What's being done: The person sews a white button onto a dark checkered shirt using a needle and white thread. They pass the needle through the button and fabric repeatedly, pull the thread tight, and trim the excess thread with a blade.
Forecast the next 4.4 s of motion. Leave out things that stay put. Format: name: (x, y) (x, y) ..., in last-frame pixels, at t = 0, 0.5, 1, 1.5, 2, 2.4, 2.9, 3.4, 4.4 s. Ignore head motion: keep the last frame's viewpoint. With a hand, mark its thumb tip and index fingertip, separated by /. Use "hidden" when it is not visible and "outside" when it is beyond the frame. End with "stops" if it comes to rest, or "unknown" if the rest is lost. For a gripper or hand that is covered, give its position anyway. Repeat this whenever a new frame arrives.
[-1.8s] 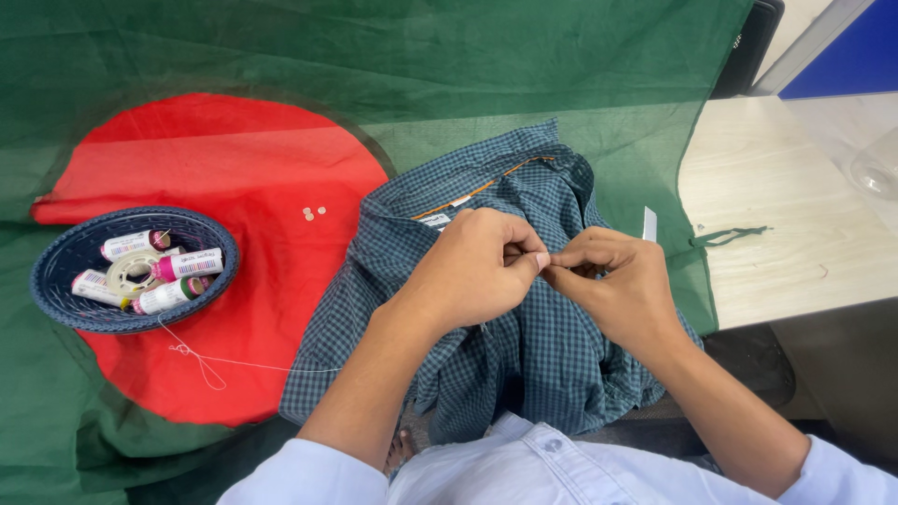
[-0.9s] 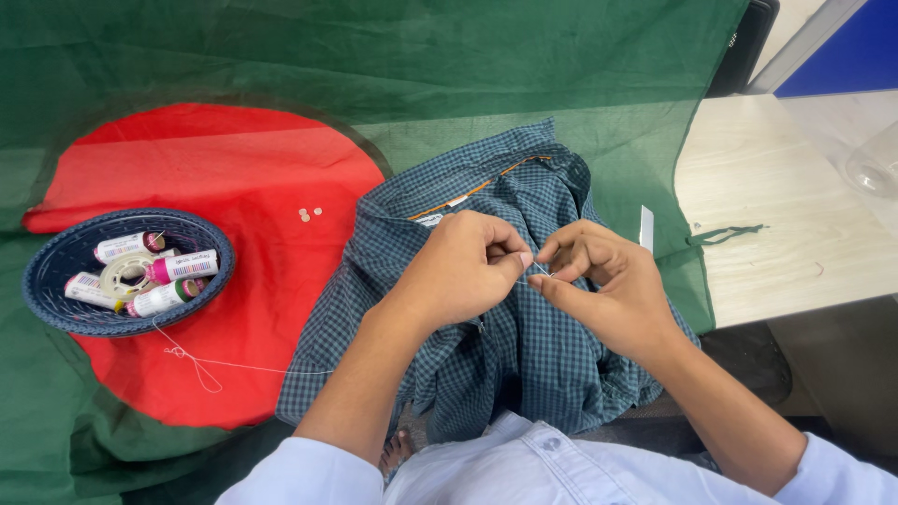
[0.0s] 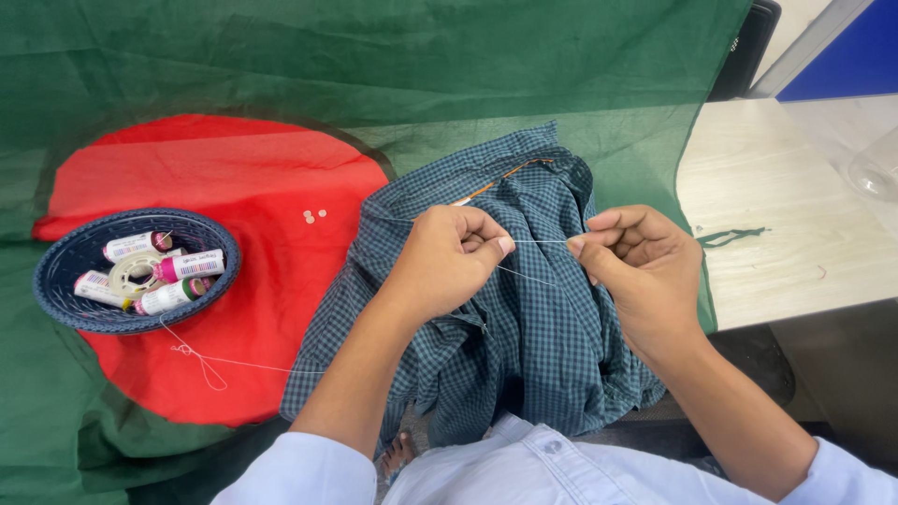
sewing needle: (556, 241) (531, 251) (545, 249) (607, 217) (703, 194) (656, 211) (597, 232) (538, 253) hidden
white thread: (530, 241) (518, 244) (524, 239) (540, 230) (550, 213) (521, 258) (538, 254) (535, 255) (566, 224)
left hand: (505, 243)/(502, 251) (496, 229)/(496, 235) (487, 223)/(487, 234) (495, 236)/(494, 242) (428, 239)/(426, 240) (489, 227)/(472, 168) (533, 248)/(535, 255) (524, 265)/(520, 267) (456, 276)/(448, 276)
right hand: (581, 242)/(591, 226) (547, 265)/(538, 259) (561, 259)/(557, 257) (631, 209)/(625, 214) (709, 176)/(707, 177) (566, 231)/(558, 235) (546, 255)/(542, 258) (553, 254)/(551, 257) (670, 191)/(667, 190)

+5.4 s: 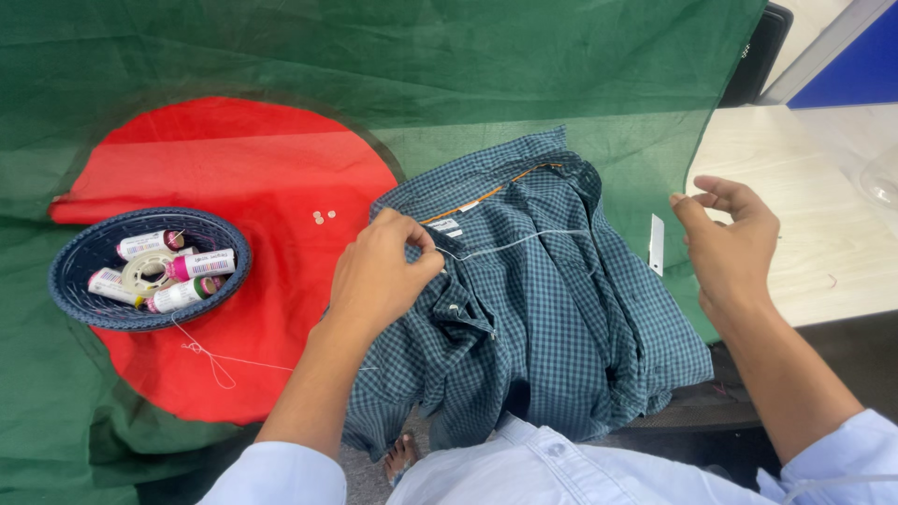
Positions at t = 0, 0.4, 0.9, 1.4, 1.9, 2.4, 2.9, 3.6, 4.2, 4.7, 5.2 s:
sewing needle: (446, 254) (512, 258) hidden hidden hidden hidden hidden (480, 229) (516, 235) (631, 187) (647, 185)
white thread: (526, 237) (514, 261) (529, 254) (513, 251) (506, 256) (504, 257) (504, 261) (494, 254) (516, 264) (532, 253) (580, 232)
left hand: (432, 258)/(422, 257) (510, 266)/(495, 263) (506, 286)/(502, 280) (517, 246)/(527, 279) (501, 254)/(498, 278) (500, 252)/(500, 270) (498, 251)/(501, 286) (491, 243)/(496, 256) (511, 268)/(516, 281) (492, 288)/(481, 310) (361, 262)/(373, 269)
right hand: (675, 201)/(694, 180) (520, 270)/(500, 248) (524, 273)/(535, 292) (525, 242)/(519, 234) (514, 263)/(515, 252) (509, 274)/(509, 261) (510, 273)/(513, 265) (500, 273)/(504, 256) (517, 248)/(509, 260) (617, 192)/(604, 200) (635, 190)/(625, 199)

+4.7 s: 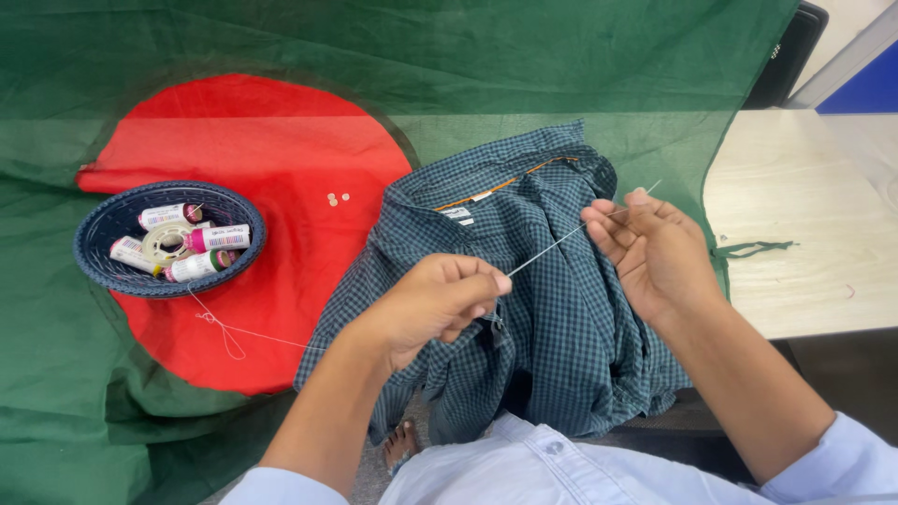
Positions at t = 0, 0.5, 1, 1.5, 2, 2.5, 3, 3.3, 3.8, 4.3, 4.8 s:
dark checkered shirt: (530, 292) (530, 292) (530, 292) (530, 292) (530, 292) (530, 292) (530, 292) (530, 292) (530, 292) (530, 292) (547, 283)
sewing needle: (651, 189) (668, 188) (574, 212) (504, 226) hidden hidden hidden hidden hidden hidden hidden
white thread: (547, 250) (596, 232) (583, 255) (609, 246) (556, 234) (518, 219) (518, 213) (518, 209) (601, 251) (586, 255) (552, 253)
small white button: (345, 196) (345, 196) (345, 196) (345, 196) (345, 196) (370, 189) (395, 182) (508, 199) hidden hidden hidden
left hand: (505, 281)/(492, 303) (378, 248)/(388, 256) (374, 280)/(383, 287) (253, 276)/(255, 273) (297, 244)/(293, 240) (353, 259)/(353, 250) (425, 260)/(426, 253) (469, 267)/(468, 253) (565, 259)/(577, 226) (535, 277)/(550, 250) (491, 235)/(492, 211)
right hand: (637, 194)/(622, 202) (655, 193)/(644, 202) (570, 232)/(563, 231) (500, 246)/(498, 240) (418, 216)/(422, 215) (402, 199)/(405, 196) (448, 195)/(448, 192) (555, 210)/(557, 210) (664, 246)/(665, 247) (598, 285)/(600, 283) (583, 283)/(584, 281)

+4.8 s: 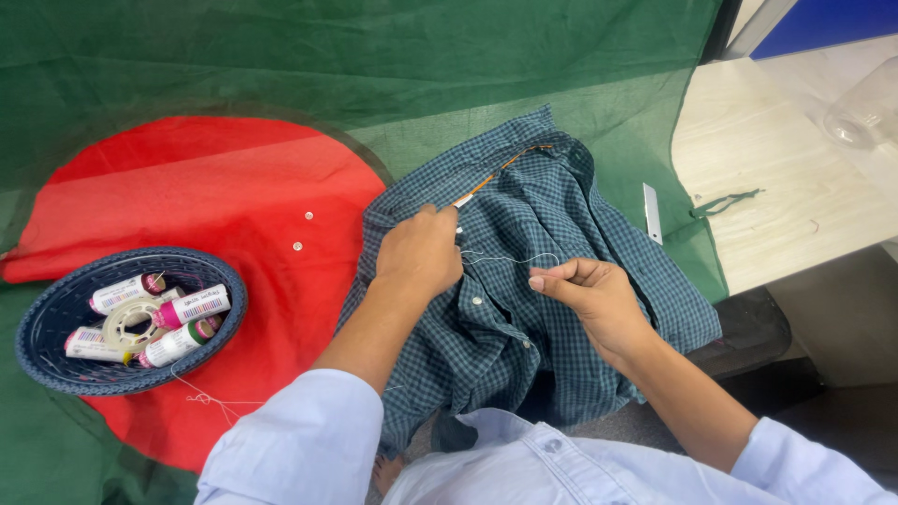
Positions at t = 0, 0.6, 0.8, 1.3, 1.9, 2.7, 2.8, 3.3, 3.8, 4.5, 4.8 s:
dark checkered shirt: (508, 288) (480, 288) (483, 288) (493, 284) (496, 282) (511, 287) (512, 289) (515, 287) (519, 284) (522, 286) (523, 292)
white thread: (508, 258) (499, 270) (509, 290) hidden hidden (544, 258) (548, 261) (554, 277) (617, 204) (583, 229) (581, 234)
left hand: (446, 249)/(444, 226) (450, 170)/(423, 170) (428, 154)/(404, 163) (429, 106)/(413, 90) (429, 69)/(410, 59) (513, 249)/(533, 241) (518, 271)/(527, 267) (515, 230)/(507, 222) (496, 172)/(489, 173) (502, 214)/(518, 186) (551, 243)/(544, 236)
right hand: (542, 282)/(542, 280) (497, 305)/(503, 300) (515, 319)/(521, 313) (548, 336)/(552, 331) (583, 255)/(584, 251) (575, 285)/(576, 281) (578, 286)/(580, 282) (568, 320)/(573, 315) (648, 220)/(655, 216) (603, 250)/(608, 244) (609, 247)/(611, 239)

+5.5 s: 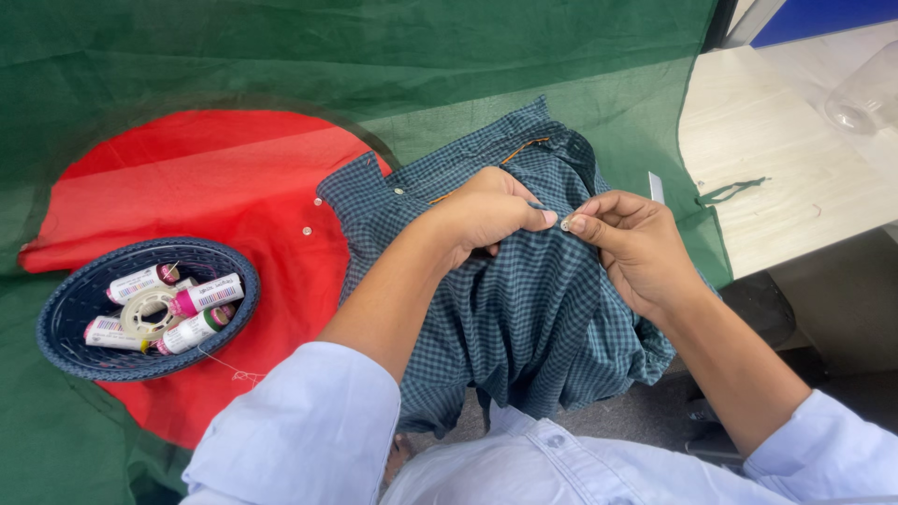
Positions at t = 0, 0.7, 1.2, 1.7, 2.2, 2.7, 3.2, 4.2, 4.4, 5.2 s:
dark checkered shirt: (526, 281) (528, 283) (531, 284) (529, 282) (529, 281) (528, 281) (526, 280) (507, 271) (506, 273) (514, 277)
small white button: (567, 223) (562, 233) (547, 236) (543, 239) (541, 242) (536, 245) (529, 247) (494, 234) (499, 232) (513, 233)
left hand: (554, 217)/(540, 214) (561, 231)/(541, 234) (544, 234)/(536, 240) (535, 242)/(520, 243) (537, 244)/(523, 239) (531, 246)/(527, 240) (525, 247)/(522, 239) (490, 234)/(493, 225) (491, 232)/(495, 221) (508, 233)/(509, 215)
right hand: (580, 220)/(582, 213) (571, 229)/(573, 222) (562, 233)/(563, 224) (562, 235)/(563, 231) (560, 235)/(561, 230) (555, 235)/(557, 230) (547, 240)/(548, 235) (583, 222)/(574, 218) (537, 256)/(523, 251) (530, 256)/(517, 252)

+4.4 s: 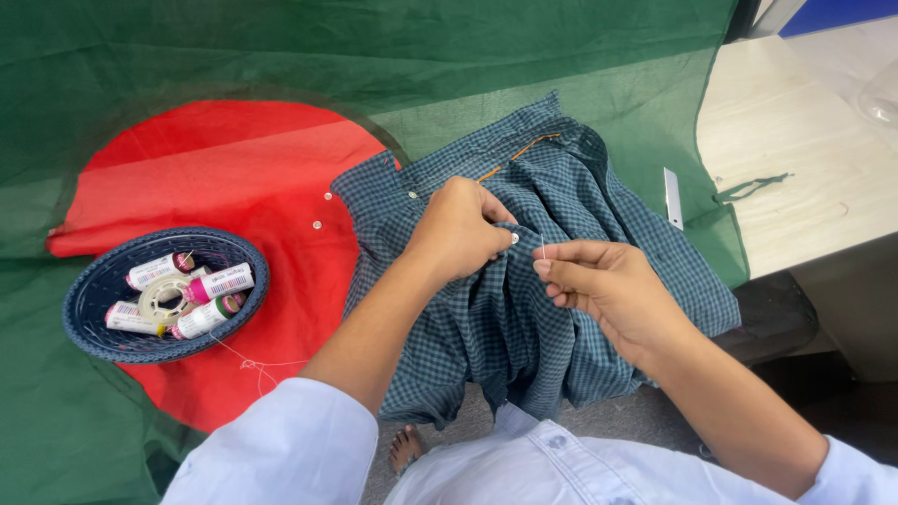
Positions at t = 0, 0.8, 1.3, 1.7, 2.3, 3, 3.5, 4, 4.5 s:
dark checkered shirt: (519, 281) (526, 285) (534, 289) (532, 287) (532, 294) (532, 295) (534, 279) stops
sewing needle: (543, 245) (533, 252) (535, 245) (537, 243) (544, 242) (552, 240) (670, 193) (724, 196) hidden
white thread: (542, 255) (537, 260) (541, 263) (545, 265) (550, 269) (557, 274) (580, 219) (610, 216) (545, 246)
small white button: (514, 238) (528, 241) (532, 249) (535, 256) (541, 268) (540, 264) (518, 247) (512, 245) (520, 245)
left hand: (505, 239)/(510, 227) (522, 240)/(524, 222) (526, 249)/(531, 236) (533, 246)/(536, 228) (527, 263)/(548, 244) (536, 266)/(548, 259) (512, 249)/(517, 240) (508, 246)/(513, 237) (518, 245)/(522, 238)
right hand: (551, 265)/(537, 258) (544, 264)/(531, 259) (549, 259)/(537, 257) (548, 248)/(543, 250) (552, 243)/(540, 249) (566, 216)/(560, 227) (689, 185)/(670, 187) (746, 190)/(729, 190) (577, 218)/(570, 222)

